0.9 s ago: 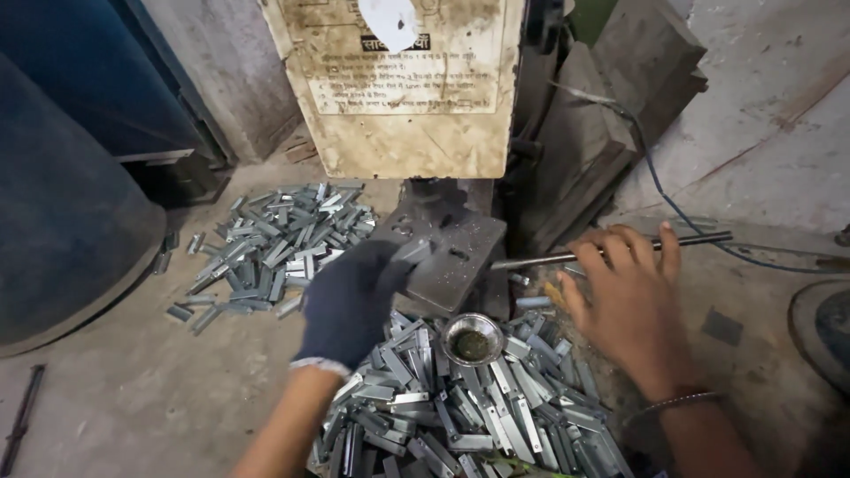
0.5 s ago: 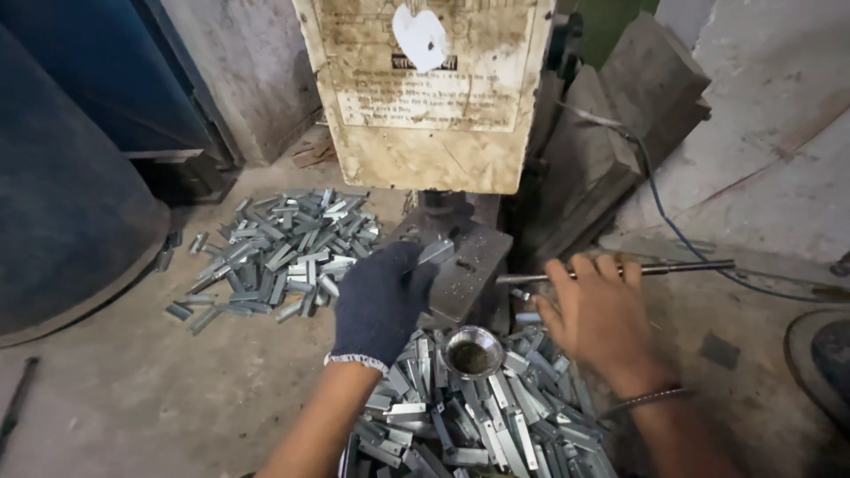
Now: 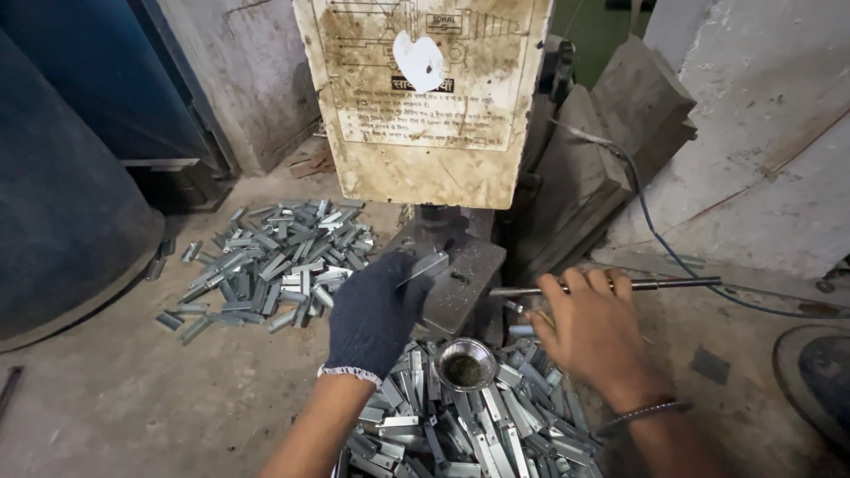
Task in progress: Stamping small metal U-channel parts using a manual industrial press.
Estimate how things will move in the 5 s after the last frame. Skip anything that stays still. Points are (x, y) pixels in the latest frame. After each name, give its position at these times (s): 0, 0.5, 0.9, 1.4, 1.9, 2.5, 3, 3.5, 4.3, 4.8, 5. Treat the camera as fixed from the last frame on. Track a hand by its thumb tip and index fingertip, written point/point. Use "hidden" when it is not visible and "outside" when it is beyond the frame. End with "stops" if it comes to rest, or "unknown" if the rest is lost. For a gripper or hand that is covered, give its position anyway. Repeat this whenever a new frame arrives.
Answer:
steel press lever rod: (606, 287) (605, 284) (605, 288) (587, 319) (587, 318) (569, 331) (584, 323) (571, 328) (605, 294) (607, 282) (607, 283)
left hand: (424, 278)/(415, 270) (422, 281)/(411, 277) (420, 280)/(409, 268) (415, 267)/(404, 270) (415, 265)/(399, 260) (421, 262)/(398, 271) (417, 276)/(410, 276) (413, 273)/(406, 282) (412, 268)/(407, 274) (412, 272)/(400, 283) (413, 279)/(404, 275)
right hand: (534, 317)/(544, 286) (562, 300)/(582, 273) (564, 302)/(581, 281) (563, 324)/(581, 326) (564, 324)/(578, 326) (546, 346)/(555, 343) (562, 334)/(576, 333) (547, 340)/(564, 346) (579, 307)/(592, 290) (586, 293)/(592, 270) (584, 293)/(590, 271)

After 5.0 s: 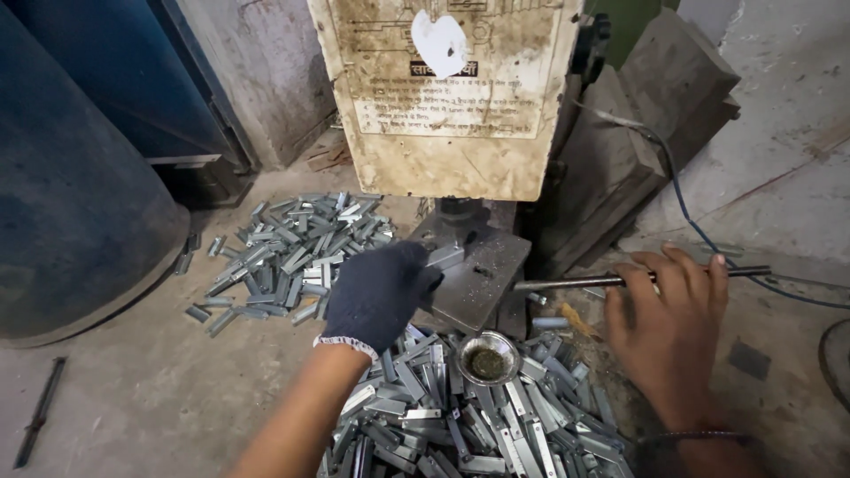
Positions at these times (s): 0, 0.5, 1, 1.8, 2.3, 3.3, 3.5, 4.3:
steel press lever rod: (641, 279) (643, 278) (619, 316) (593, 330) (636, 289) (623, 311) (645, 283) (642, 287)
left hand: (434, 277)/(424, 273) (431, 289)/(425, 283) (430, 274)/(417, 270) (422, 245)/(419, 237) (427, 258)/(423, 263) (450, 277)/(430, 288) (449, 275)/(429, 282) (431, 254)/(407, 261)
right hand: (616, 290)/(622, 266) (614, 291)/(626, 272) (604, 327)/(623, 330) (578, 350)/(588, 350) (613, 304)/(634, 294) (606, 328)/(624, 315) (616, 295)/(630, 277) (613, 299)/(629, 280)

